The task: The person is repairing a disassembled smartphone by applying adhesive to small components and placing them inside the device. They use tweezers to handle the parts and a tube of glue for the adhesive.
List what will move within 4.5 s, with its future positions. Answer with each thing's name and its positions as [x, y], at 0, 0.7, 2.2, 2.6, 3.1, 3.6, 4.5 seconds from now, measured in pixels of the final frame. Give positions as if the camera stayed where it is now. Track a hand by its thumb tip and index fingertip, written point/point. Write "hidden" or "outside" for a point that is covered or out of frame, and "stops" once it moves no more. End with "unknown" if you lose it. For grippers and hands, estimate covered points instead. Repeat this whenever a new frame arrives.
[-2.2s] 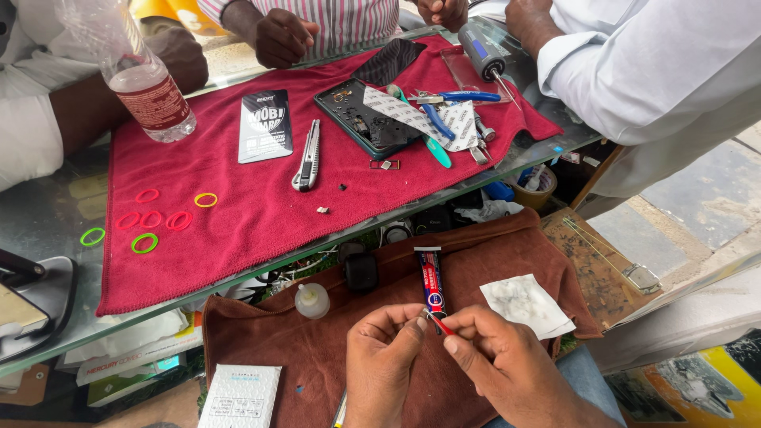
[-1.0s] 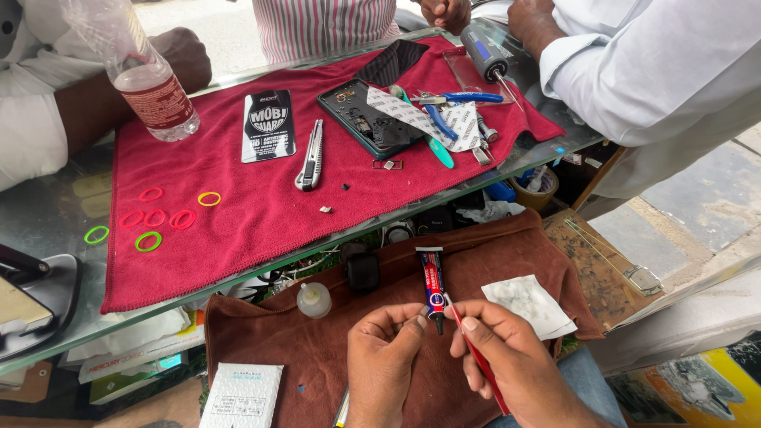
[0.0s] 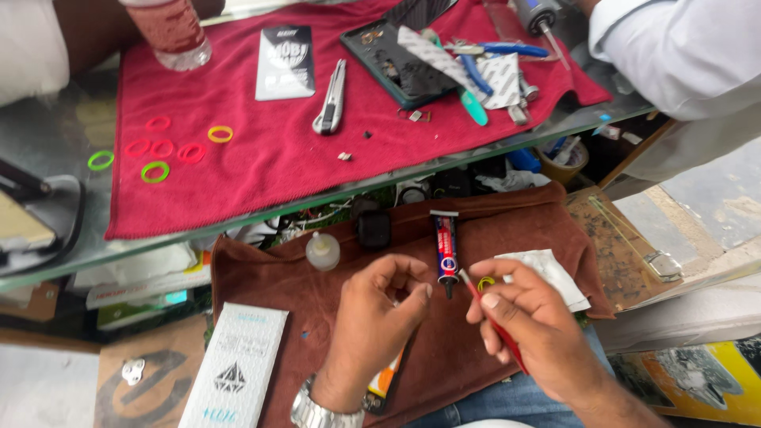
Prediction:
red tweezers: [497, 326] [516, 333] [532, 303] [550, 370] [523, 407] [493, 394] [494, 409]
small silver and black camera module: [345, 157] [345, 157] hidden [439, 363] [453, 392] [458, 370] [455, 382]
left hand: [425, 289]/[425, 276] [382, 309]/[374, 313] [337, 143]/[329, 138] [423, 358]/[446, 352] [433, 385]/[462, 378] [444, 378]/[454, 361] [450, 394]/[455, 376]
right hand: [491, 297]/[474, 280] [489, 319]/[475, 307] [550, 302]/[530, 293] [587, 375]/[570, 350] [583, 415]/[547, 407] outside/[516, 400] [532, 423]/[524, 417]

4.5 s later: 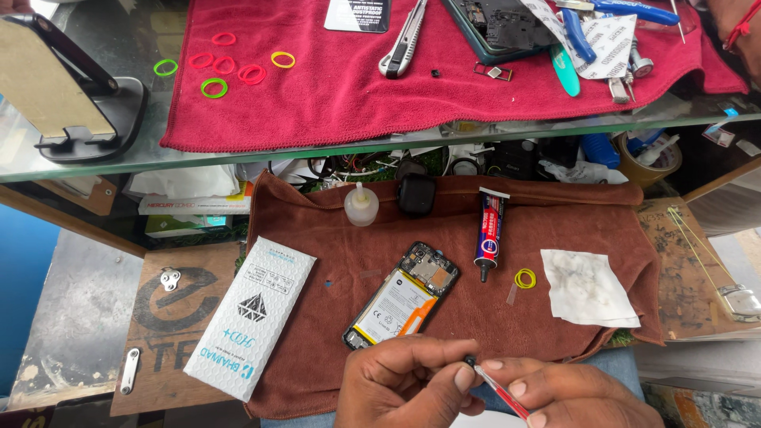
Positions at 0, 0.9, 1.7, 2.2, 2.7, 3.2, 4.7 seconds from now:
red tweezers: [508, 398] [523, 405] [545, 391] [570, 333] [463, 290] [456, 282] [450, 295]
small silver and black camera module: [470, 360] [477, 377] [477, 364] [418, 301] hidden hidden hidden
left hand: [462, 370]/[471, 354] [475, 387]/[476, 367] [471, 376]/[476, 357] [416, 309]/[422, 297] [394, 291]/[395, 283] stops
right hand: [548, 423]/[540, 414] outside/[545, 405] [562, 387]/[550, 377] [547, 317]/[538, 312] [438, 277]/[442, 266] [431, 270]/[438, 264] [425, 284]/[428, 275]

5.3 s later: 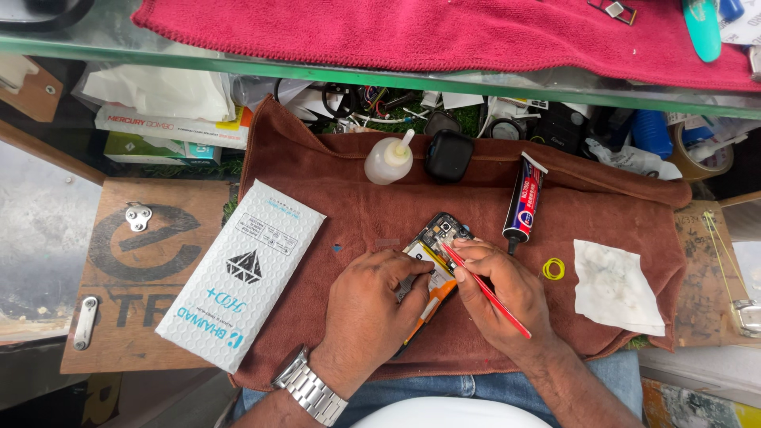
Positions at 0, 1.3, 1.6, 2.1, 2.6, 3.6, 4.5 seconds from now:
red tweezers: [486, 290] [529, 18] [535, 37] stops
opened smartphone with exposed battery: [428, 272] [428, 272] [428, 272] [428, 272] [428, 272] [428, 272] [435, 293]
small silver and black camera module: hidden hidden hidden hidden [466, 310] [409, 266] [372, 250]
small black square cap: outside outside outside [520, 169] [505, 317] [492, 265] [497, 304]
left hand: [426, 279]/[427, 267] [416, 293]/[418, 273] [418, 291]/[420, 273] [419, 281]/[425, 273] [463, 325]/[467, 302] [407, 270]/[406, 257] [440, 339]/[410, 236]
right hand: [457, 272]/[468, 267] [549, 18]/outside outside outside [517, 332]/[518, 306] [507, 270]/[493, 260] [512, 280]/[512, 265]

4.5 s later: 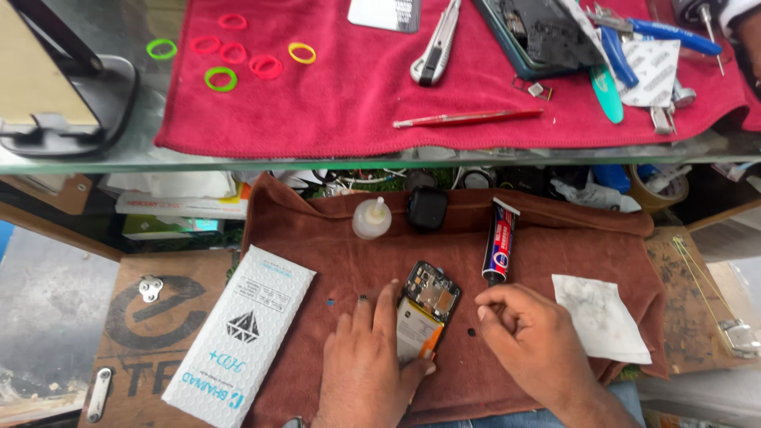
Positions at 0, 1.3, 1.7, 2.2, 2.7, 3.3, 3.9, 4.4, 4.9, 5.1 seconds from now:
red tweezers: [468, 118] [567, 332] [536, 337] [521, 340] [537, 314] [502, 332] [472, 332] [465, 331] [561, 266] [528, 297]
opened smartphone with exposed battery: [416, 326] [430, 394] [418, 388] [421, 391] [420, 389] [410, 394] [410, 394] [414, 396] [367, 369] [326, 344]
left hand: [424, 369]/[390, 276] [447, 389]/[450, 323] [441, 386]/[447, 324] [441, 390]/[449, 325] [434, 384]/[446, 326] [434, 392]/[442, 327] [430, 391]/[442, 327] [434, 394]/[443, 327] [373, 338]/[373, 287] [302, 315]/[297, 264]
right hand: [482, 309]/[481, 296] [569, 335]/[570, 313] [517, 333]/[523, 316] [511, 337]/[517, 313] [557, 316]/[565, 295] [518, 331]/[528, 303] [507, 324]/[523, 302] [505, 319]/[521, 301] [588, 271]/[581, 243] [536, 308]/[531, 285]

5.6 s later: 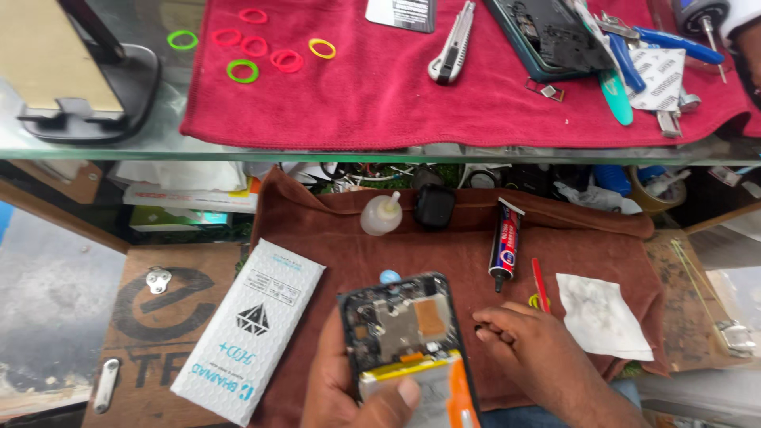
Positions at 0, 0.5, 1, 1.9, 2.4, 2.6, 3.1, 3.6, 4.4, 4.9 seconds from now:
opened smartphone with exposed battery: [410, 372] [437, 385] [439, 384] [434, 384] [418, 381] [420, 381] [444, 389] [458, 392] [464, 401] [479, 400]
small black square cap: [480, 326] [526, 314] [543, 352] [559, 367] [592, 372] [586, 382] [596, 401] [612, 385] hidden hidden
left hand: [407, 375]/[385, 294] [439, 408]/[420, 324] [438, 405]/[421, 326] [414, 371]/[408, 330] [395, 365]/[397, 332] [391, 375]/[398, 331] [428, 375]/[419, 332] [450, 382]/[435, 336] [471, 394]/[457, 346] [475, 402]/[462, 350]
right hand: [482, 336]/[476, 320] [545, 315]/[518, 312] [561, 341]/[524, 351] [565, 370]/[536, 368] [588, 375]/[565, 376] [578, 372]/[554, 377] [614, 384]/[586, 372] [627, 382]/[602, 350] [500, 393]/[509, 372] [508, 370]/[509, 341]

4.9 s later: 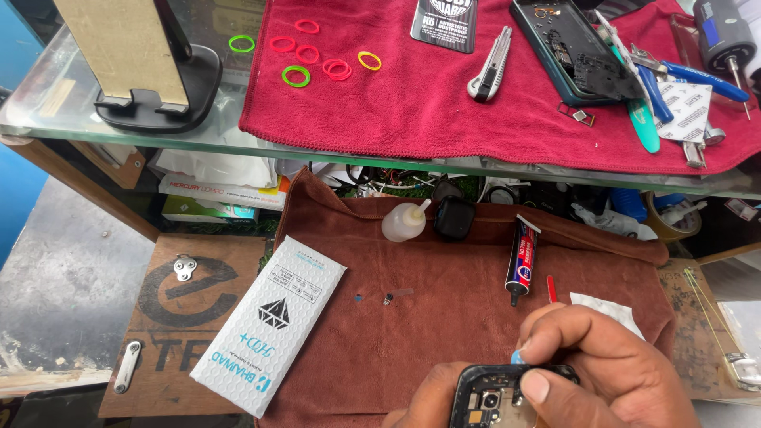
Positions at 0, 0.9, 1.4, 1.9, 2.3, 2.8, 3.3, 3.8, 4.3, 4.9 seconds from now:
opened smartphone with exposed battery: [499, 407] [390, 358] [210, 314] [259, 319] [327, 335] [466, 387] [481, 398] [480, 395] [503, 404] [495, 405]
small silver and black camera module: [388, 298] [388, 298] [388, 298] [388, 298] [432, 311] [522, 336] [498, 347] hidden hidden hidden
left hand: [497, 408]/[484, 358] [381, 377]/[359, 286] [163, 289]/[141, 223] [228, 293]/[208, 232] [307, 321]/[280, 246] [470, 391]/[450, 320] [465, 378]/[448, 342] [478, 376]/[461, 348] [475, 381]/[482, 370] [482, 384]/[485, 380]
right hand: [532, 377]/[533, 350] [538, 287]/[507, 270] [402, 299]/[396, 285] [395, 283]/[395, 274] [383, 298]/[379, 288] [537, 350]/[550, 331] [500, 373]/[511, 358] [498, 384]/[497, 352] [538, 366]/[504, 352] [535, 376]/[505, 360]

